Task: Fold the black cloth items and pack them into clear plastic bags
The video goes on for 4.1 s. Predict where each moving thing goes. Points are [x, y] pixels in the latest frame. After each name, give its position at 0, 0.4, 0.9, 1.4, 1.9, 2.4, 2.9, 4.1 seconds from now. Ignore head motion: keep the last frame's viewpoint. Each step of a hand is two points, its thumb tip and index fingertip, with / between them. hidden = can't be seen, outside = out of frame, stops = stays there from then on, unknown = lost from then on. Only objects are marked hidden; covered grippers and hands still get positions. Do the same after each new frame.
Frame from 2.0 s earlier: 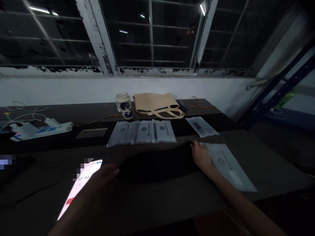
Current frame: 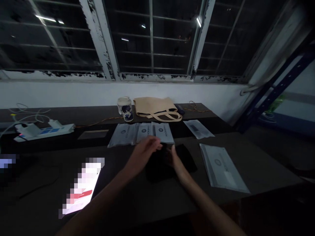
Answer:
black cloth: [166, 163] [171, 161] [170, 160] [170, 159] [171, 160] [157, 161] [159, 164] [160, 161]
left hand: [156, 143]/[157, 143] [166, 163]/[169, 158] [170, 166]/[176, 160] [171, 167]/[172, 157] [171, 167]/[171, 157] [148, 146]/[151, 143] [157, 162]/[162, 155] [151, 168]/[162, 157]
right hand: [172, 147]/[163, 148] [177, 158]/[176, 156] [180, 154]/[178, 155] [184, 153]/[185, 155] [188, 157]/[190, 158] [162, 178]/[153, 174] [167, 173]/[166, 167] [192, 162]/[194, 158]

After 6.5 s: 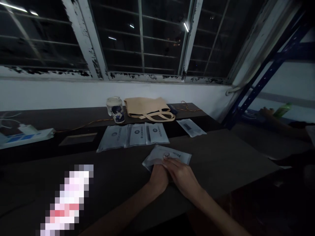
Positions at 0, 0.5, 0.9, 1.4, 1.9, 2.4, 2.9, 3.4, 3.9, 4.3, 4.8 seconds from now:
clear plastic bag with logo: [167, 159] [164, 172] [166, 186] [167, 182] [167, 177] [168, 182] [166, 182] [172, 185] [174, 142] [175, 133] [176, 131]
clear plastic bag with white label: [191, 128] [191, 128] [191, 128] [191, 128] [191, 128] [191, 128] [191, 128] [191, 128] [191, 128] [191, 128] [190, 137]
left hand: [170, 170]/[176, 169] [153, 175]/[159, 169] [139, 165]/[138, 168] [146, 160]/[145, 164] [160, 201]/[157, 210] [159, 169]/[160, 162] [167, 169]/[166, 158] [161, 170]/[151, 163] [169, 137]/[167, 135] [170, 130]/[166, 128] [171, 131]/[168, 132]
right hand: [168, 168]/[161, 162] [174, 166]/[169, 162] [148, 157]/[145, 154] [146, 155]/[145, 156] [150, 150]/[149, 153] [165, 157]/[160, 151] [169, 167]/[165, 157] [175, 173]/[174, 160] [215, 157]/[197, 156] [194, 137]/[191, 141] unknown

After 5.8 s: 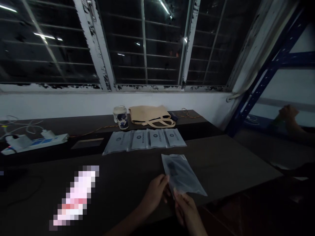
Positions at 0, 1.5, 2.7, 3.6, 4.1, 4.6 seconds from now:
black cloth: hidden [148, 179] [154, 170] [153, 179] [153, 165] [155, 180]
clear plastic bag with white label: [181, 176] [178, 174] [201, 160] stops
left hand: [171, 175]/[170, 185] [145, 176]/[140, 170] [137, 172]/[134, 170] [118, 177]/[110, 172] [123, 163]/[121, 162] [126, 191]/[126, 189]
right hand: [176, 190]/[176, 206] [183, 157]/[185, 159] [171, 182]/[169, 179] [187, 165]/[186, 157] [186, 146]/[188, 145] [199, 196]/[193, 181]

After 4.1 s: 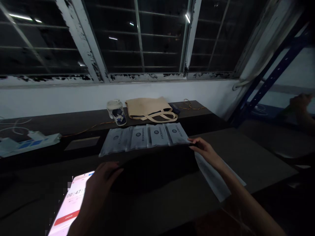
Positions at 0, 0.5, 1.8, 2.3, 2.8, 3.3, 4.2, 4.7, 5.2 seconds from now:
black cloth: [155, 170] [158, 187] [153, 182] [156, 185] [157, 186] [147, 175] [147, 170] [151, 168] [151, 171]
left hand: [120, 169]/[118, 168] [126, 202]/[126, 199] [158, 223]/[161, 187] outside/[146, 210] [113, 203]/[117, 197] [109, 182]/[110, 182] [109, 171]/[109, 174] [136, 170]/[139, 161] [137, 182]/[138, 167]
right hand: [192, 146]/[194, 145] [210, 205]/[201, 187] [171, 197]/[168, 170] [193, 225]/[185, 194] [210, 186]/[208, 178] [182, 149]/[182, 145] [182, 146]/[180, 141] [168, 156]/[167, 149] [169, 166]/[169, 153]

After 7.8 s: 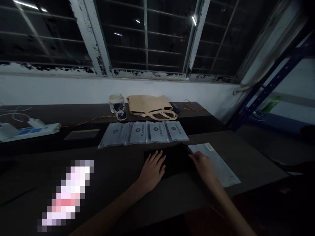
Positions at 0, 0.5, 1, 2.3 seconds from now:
black cloth: [172, 160] [169, 160] [157, 165] [149, 175]
left hand: [164, 166]/[166, 156] [162, 164]/[165, 157] [153, 154]/[159, 149] [137, 182]/[149, 166]
right hand: [188, 156]/[190, 158] [183, 153]/[185, 150] [159, 181]/[150, 175] [150, 195]/[144, 194]

